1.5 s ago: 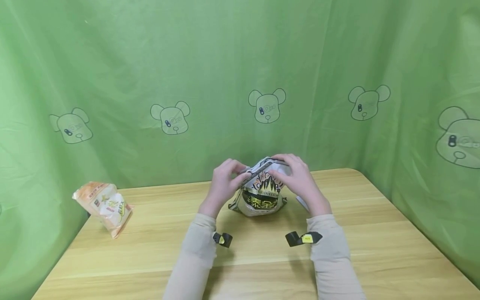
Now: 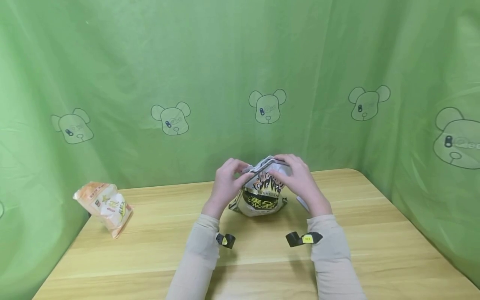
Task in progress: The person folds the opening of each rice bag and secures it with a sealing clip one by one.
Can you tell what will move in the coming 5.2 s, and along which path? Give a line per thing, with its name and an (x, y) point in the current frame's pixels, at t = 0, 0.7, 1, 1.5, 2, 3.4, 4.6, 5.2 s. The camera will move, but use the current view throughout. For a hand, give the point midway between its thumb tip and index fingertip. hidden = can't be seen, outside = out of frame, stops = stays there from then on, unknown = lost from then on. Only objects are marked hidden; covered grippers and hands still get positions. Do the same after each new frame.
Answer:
left hand: (263, 170) (261, 170) (259, 171) (248, 168) (231, 162) (148, 163) (102, 195) (104, 201)
right hand: (282, 163) (282, 163) (282, 163) (282, 163) (281, 160) (237, 175) (215, 203) (208, 211)

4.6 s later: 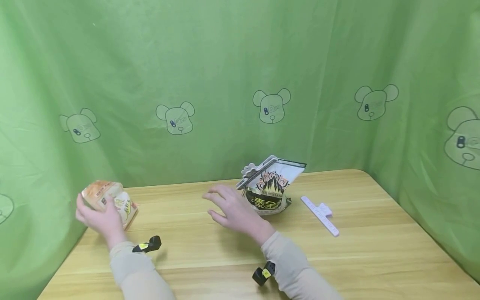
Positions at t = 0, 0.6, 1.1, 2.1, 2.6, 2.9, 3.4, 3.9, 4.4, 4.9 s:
small orange and clear rice bag: (111, 203) (112, 202) (119, 201) (137, 199) (145, 198) (152, 197) (160, 197) (169, 194) (176, 194) (184, 194)
left hand: (108, 194) (110, 199) (115, 197) (130, 189) (136, 184) (144, 181) (153, 181) (163, 178) (175, 178) (184, 178)
right hand: (218, 202) (211, 211) (197, 208) (187, 203) (187, 203) (188, 205) (190, 204) (199, 203) (207, 206) (215, 206)

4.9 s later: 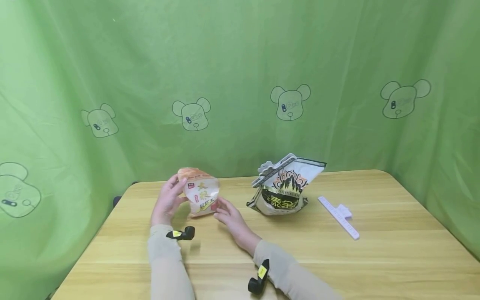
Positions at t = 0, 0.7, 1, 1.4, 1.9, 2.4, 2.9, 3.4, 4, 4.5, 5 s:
small orange and clear rice bag: (199, 191) (209, 192) (213, 194) (216, 196) stops
left hand: (199, 175) (210, 176) (215, 176) (219, 178) (217, 173) (213, 164) (220, 161) (225, 164) (229, 168) stops
right hand: (229, 204) (238, 208) (241, 211) (243, 215) (246, 212) (245, 203) (240, 181) (235, 176) (240, 181) stops

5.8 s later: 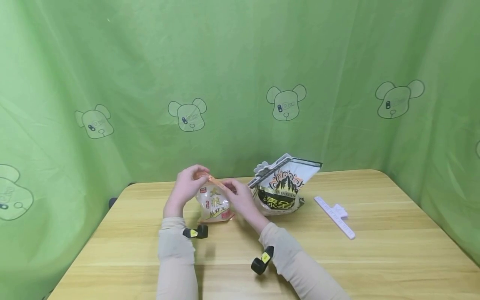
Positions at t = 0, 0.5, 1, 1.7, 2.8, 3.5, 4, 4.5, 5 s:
right hand: (233, 185) (234, 188) (229, 188) (229, 187) (237, 190) (235, 181) (242, 172) (268, 156) (297, 143)

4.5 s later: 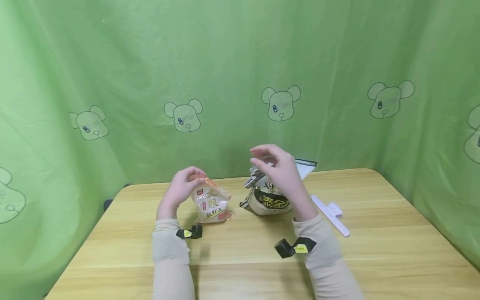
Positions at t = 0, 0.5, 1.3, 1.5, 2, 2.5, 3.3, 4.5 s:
right hand: (264, 155) (292, 143) (320, 143) (326, 145) (338, 154) (342, 167) (338, 189) (340, 202)

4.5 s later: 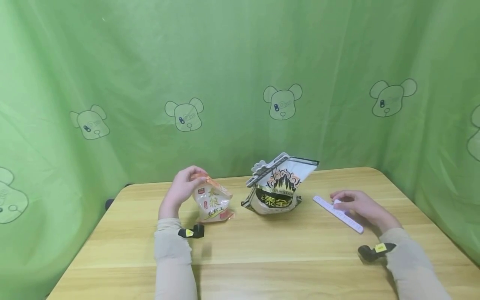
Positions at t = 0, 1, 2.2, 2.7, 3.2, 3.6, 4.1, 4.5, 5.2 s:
purple sealing clip: (338, 213) (340, 213) (360, 179) (359, 170) (339, 167) (319, 163) (286, 166) (257, 175) (245, 182)
right hand: (342, 202) (345, 199) (370, 169) (372, 159) (355, 159) (337, 156) (301, 160) (272, 168) (257, 176)

